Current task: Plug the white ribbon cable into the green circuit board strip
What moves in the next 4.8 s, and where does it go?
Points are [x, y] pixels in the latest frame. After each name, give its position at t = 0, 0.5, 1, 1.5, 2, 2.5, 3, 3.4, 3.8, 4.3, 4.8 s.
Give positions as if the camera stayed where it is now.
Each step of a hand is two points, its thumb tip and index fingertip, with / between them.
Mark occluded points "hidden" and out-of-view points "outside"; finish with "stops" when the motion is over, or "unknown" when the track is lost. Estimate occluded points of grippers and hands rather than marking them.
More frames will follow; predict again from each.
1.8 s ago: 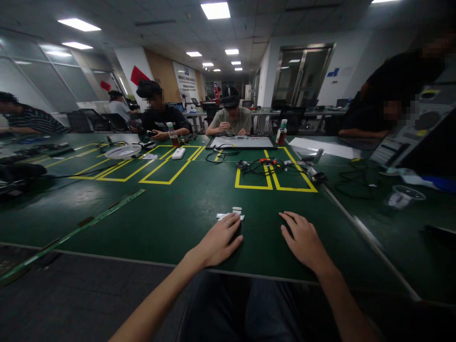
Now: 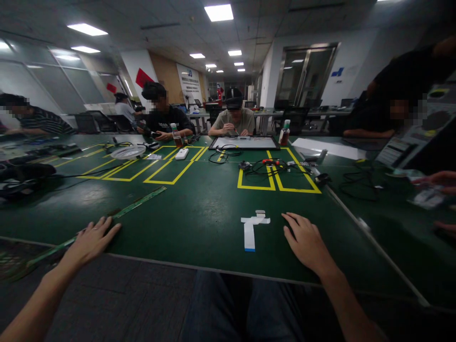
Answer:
green circuit board strip: [107, 221] [216, 200] [252, 202] [249, 203] [247, 203] stops
left hand: [122, 233]/[121, 226] [215, 212]/[213, 199] [243, 211]/[246, 201] [250, 216]/[251, 204] [255, 221]/[255, 208] [255, 221]/[255, 208] [256, 222]/[257, 207] [256, 221]/[258, 208] [255, 219]/[259, 209] [255, 220]/[261, 212] [254, 221]/[261, 216]
right hand: [287, 226]/[282, 215] [287, 227]/[282, 215] [287, 225]/[280, 212] [261, 235]/[258, 215] [260, 234]/[259, 214] [259, 231]/[260, 213] [259, 230]/[259, 212] [258, 230]/[259, 212] [257, 228]/[258, 211] [258, 228]/[259, 210] [281, 227]/[280, 215]

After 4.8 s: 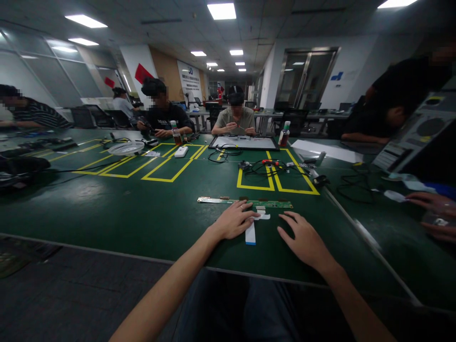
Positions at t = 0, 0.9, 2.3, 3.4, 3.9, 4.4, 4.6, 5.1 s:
white ribbon cable: [251, 229] [250, 230] [162, 218] [136, 203] [132, 219] [140, 209] [143, 209] [137, 225]
green circuit board strip: [245, 201] [247, 202] [139, 208] [94, 219] [97, 221] [99, 222] [103, 223] [108, 218]
left hand: [253, 221]/[260, 216] [253, 222]/[262, 215] [163, 211]/[167, 203] [138, 217]/[137, 206] [132, 212]/[135, 205] [141, 221]/[144, 215] [144, 221]/[143, 215] [139, 215]/[140, 213]
right hand: [280, 227]/[278, 215] [289, 231]/[286, 218] stops

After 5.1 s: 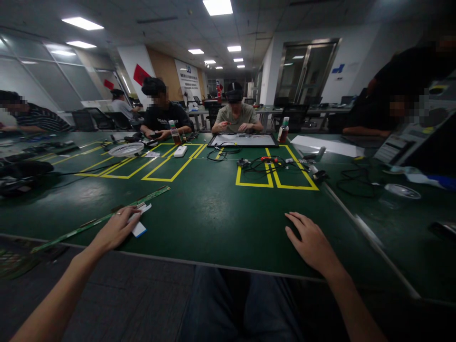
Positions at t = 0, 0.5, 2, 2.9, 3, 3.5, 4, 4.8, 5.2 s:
white ribbon cable: [138, 224] [150, 212] [241, 220] [241, 220] [241, 220] [241, 220] [241, 220] [241, 225] [245, 224]
green circuit board strip: [108, 218] [108, 217] [108, 217] [113, 215] [115, 215] [197, 196] [244, 195] [239, 197] [239, 197]
left hand: [139, 214]/[141, 212] [151, 222]/[153, 214] [215, 210]/[220, 199] [120, 232]/[123, 220] [122, 233]/[126, 221] [199, 209]/[197, 197] [237, 206]/[237, 195] [245, 212]/[247, 200] [246, 215]/[246, 203]
right hand: [288, 227]/[284, 214] [288, 227]/[285, 214] [288, 227]/[284, 214] [288, 227]/[285, 214] [288, 227]/[285, 214] [288, 227]/[285, 214] [288, 227]/[285, 214] [254, 229]/[249, 211] [252, 227]/[251, 210]

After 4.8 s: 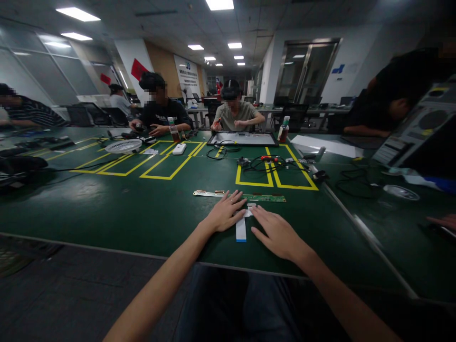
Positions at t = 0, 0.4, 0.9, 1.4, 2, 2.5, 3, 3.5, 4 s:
white ribbon cable: [242, 224] [245, 223] [243, 223] [244, 223] [244, 223] [247, 213] [248, 213] [244, 214] [243, 219]
right hand: [254, 229]/[250, 211] [253, 226]/[252, 209] [252, 226]/[251, 208] [252, 226]/[250, 207] [251, 224]/[251, 206] [249, 221]/[255, 202] [253, 220]/[258, 202] [261, 214]/[263, 204] [256, 207]/[260, 208]

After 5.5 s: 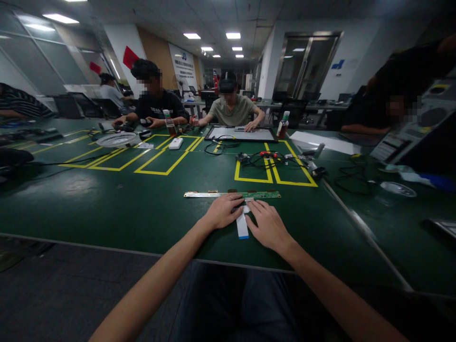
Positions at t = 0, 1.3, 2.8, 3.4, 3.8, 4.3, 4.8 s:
white ribbon cable: [242, 221] [239, 220] [241, 221] [223, 210] [173, 213] [118, 214] hidden
green circuit board strip: [233, 195] [234, 193] [234, 194] [207, 191] [151, 203] [89, 214] hidden
left hand: [244, 209]/[246, 201] [243, 207]/[246, 199] [242, 215]/[250, 207] [225, 204]/[229, 197] [173, 208]/[177, 199] [118, 210]/[124, 204] unknown
right hand: [248, 215]/[246, 202] [247, 215]/[246, 203] [252, 206]/[248, 200] [289, 229]/[285, 217] stops

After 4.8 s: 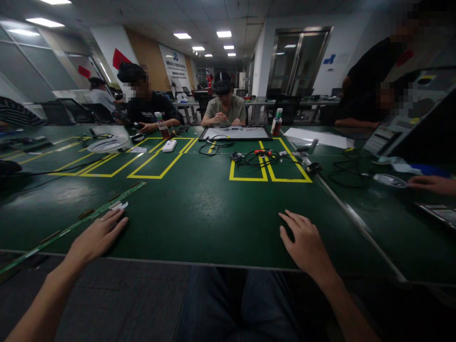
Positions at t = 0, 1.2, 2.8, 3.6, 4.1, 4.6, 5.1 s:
green circuit board strip: hidden [86, 226] [86, 226] [151, 206] [182, 197] [232, 191] [234, 196]
right hand: [283, 227]/[279, 214] [282, 227]/[279, 214] [283, 227]/[279, 215] [283, 227]/[279, 215] [283, 226]/[279, 214] [283, 226]/[279, 214] [277, 225]/[270, 212]

